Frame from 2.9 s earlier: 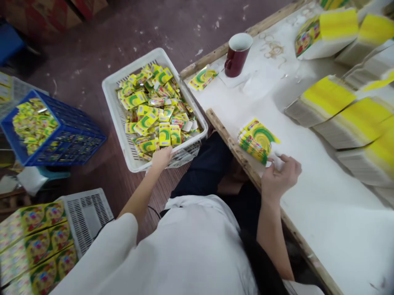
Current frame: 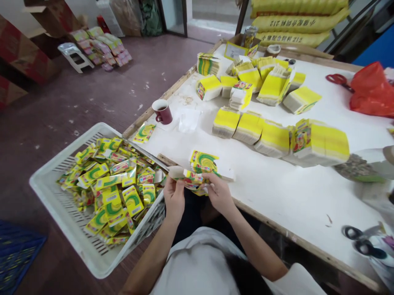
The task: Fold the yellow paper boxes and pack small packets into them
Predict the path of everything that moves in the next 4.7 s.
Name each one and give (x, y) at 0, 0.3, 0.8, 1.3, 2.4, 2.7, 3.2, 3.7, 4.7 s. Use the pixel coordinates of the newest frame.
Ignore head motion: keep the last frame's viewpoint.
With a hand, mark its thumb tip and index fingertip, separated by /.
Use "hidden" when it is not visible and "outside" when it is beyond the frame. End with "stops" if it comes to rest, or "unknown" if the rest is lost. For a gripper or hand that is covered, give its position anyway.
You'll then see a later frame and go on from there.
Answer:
yellow paper box: (190, 179) (196, 181) (208, 185) (203, 187) (140, 174) (135, 198) hidden hidden hidden
yellow paper box: (206, 162) (206, 162) (206, 162) (206, 162) (206, 162) (205, 160) (189, 173) (194, 181) (212, 171)
left hand: (179, 182)/(181, 174) (168, 191)/(176, 165) (212, 198)/(202, 176) (201, 196)/(198, 175) (155, 180)/(135, 172) (169, 182)/(160, 173) (181, 173)/(193, 164) (189, 181)/(196, 171) (193, 185)/(190, 162)
right hand: (203, 186)/(198, 180) (216, 179)/(208, 180) (211, 182)/(205, 170) (207, 189)/(199, 172) (214, 171)/(214, 165) (212, 172)/(213, 165) (206, 186)/(206, 185) (204, 191)/(206, 191) (230, 177)/(221, 175)

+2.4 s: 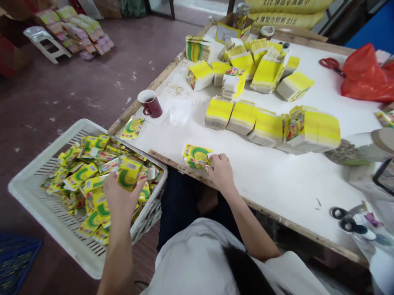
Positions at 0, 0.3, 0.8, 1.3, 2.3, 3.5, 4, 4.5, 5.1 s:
yellow paper box: (129, 173) (125, 198) hidden hidden hidden hidden hidden hidden hidden
yellow paper box: (198, 156) (199, 154) (180, 169) (186, 178) (204, 166) (203, 176) (196, 178) (122, 170) hidden
left hand: (147, 178)/(124, 171) (162, 179)/(151, 170) (173, 169)/(186, 159) (182, 177)/(190, 166) (185, 182)/(182, 157) (201, 183)/(195, 166) (195, 189)/(195, 171) (141, 174)/(107, 169) (182, 176)/(169, 161)
right hand: (209, 164)/(209, 158) (207, 165)/(207, 158) (200, 180)/(200, 179) (198, 186)/(200, 186) (224, 170)/(215, 169) (209, 179)/(197, 167) (202, 189)/(194, 184) (208, 166)/(208, 160) (207, 167)/(209, 163)

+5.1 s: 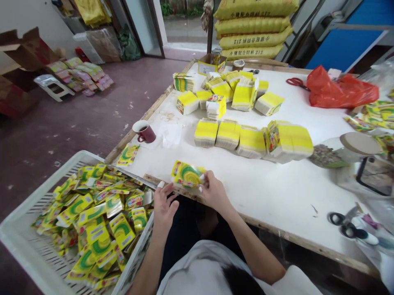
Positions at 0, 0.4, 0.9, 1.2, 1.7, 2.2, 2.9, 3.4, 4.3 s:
yellow paper box: (188, 175) (171, 199) (166, 200) (168, 197) (186, 192) (181, 208) (192, 209) (184, 206) hidden
left hand: (175, 199)/(163, 185) (161, 207)/(168, 183) (150, 206)/(167, 186) (153, 197)/(171, 189) (174, 191)/(176, 188) (185, 222)/(181, 189) (194, 217)/(192, 196) (192, 210)/(183, 192) (171, 195)/(153, 186)
right hand: (200, 186)/(201, 182) (186, 210)/(190, 206) (184, 215)/(187, 209) (181, 216)/(185, 212) (187, 200)/(189, 194) (192, 206)/(183, 211) (190, 210)/(184, 189) (198, 206)/(185, 199) (203, 183)/(201, 178)

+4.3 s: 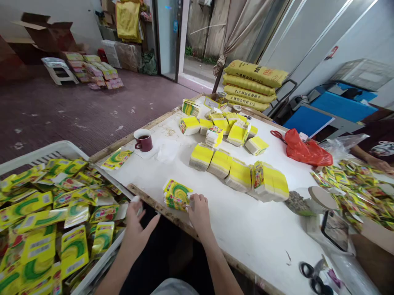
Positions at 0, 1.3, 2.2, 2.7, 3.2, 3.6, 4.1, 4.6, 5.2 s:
yellow paper box: (179, 194) (157, 212) (186, 222) (185, 224) (178, 216) (175, 218) (173, 220) (74, 189) hidden
yellow paper box: hidden (188, 193) (188, 193) (188, 193) (188, 193) (188, 193) (188, 193) (188, 193) (166, 219)
left hand: (154, 213)/(137, 199) (150, 209)/(162, 204) (185, 235)/(181, 209) (180, 233)/(186, 215) (173, 225)/(175, 208) (176, 228)/(174, 206) (175, 230)/(171, 208) (132, 210)/(138, 208) unknown
right hand: (188, 206)/(188, 200) (166, 234)/(172, 217) (190, 213)/(195, 195) (185, 217)/(177, 204) (184, 221)/(176, 208) (184, 225)/(173, 214) (177, 229)/(183, 200) (195, 205)/(195, 200) (166, 239)/(174, 222)

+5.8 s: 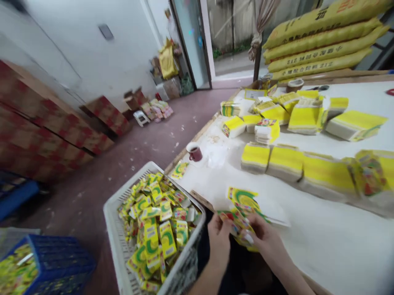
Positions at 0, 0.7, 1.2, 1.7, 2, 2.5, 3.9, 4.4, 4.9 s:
yellow paper box: (240, 227) (241, 225) (243, 235) (235, 221) (240, 240) (248, 235) (237, 246) (248, 229) hidden
left hand: (231, 216)/(232, 213) (233, 221)/(235, 214) (230, 220)/(234, 220) (212, 215)/(220, 204) (250, 267)/(244, 227) (249, 251)/(245, 227) (226, 253)/(222, 230) (241, 241)/(233, 209) unknown
right hand: (241, 227)/(246, 230) (246, 224)/(241, 215) (244, 234)/(235, 227) (254, 229)/(243, 222) (246, 240)/(235, 236) (243, 225)/(236, 211) (235, 247)/(231, 244) (242, 239)/(243, 211) (253, 209)/(252, 200)

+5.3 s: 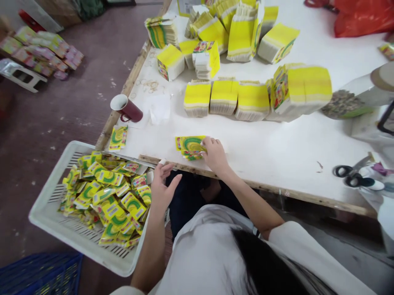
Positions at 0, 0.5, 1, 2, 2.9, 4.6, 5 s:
yellow paper box: (191, 145) (166, 172) (185, 172) (194, 169) (189, 172) hidden hidden
yellow paper box: hidden (195, 145) (195, 145) (195, 145) (195, 145) (170, 174) (185, 173)
left hand: (180, 175)/(165, 162) (147, 171)/(171, 162) (159, 178)/(167, 159) (200, 183)/(192, 163) (196, 180)/(188, 163) (164, 179)/(178, 161) (154, 184)/(159, 164)
right hand: (204, 152)/(202, 146) (179, 192)/(187, 178) (203, 167)/(195, 170) (192, 179)/(185, 158) (199, 177)/(188, 160) (183, 183)/(186, 175) (202, 170)/(197, 173)

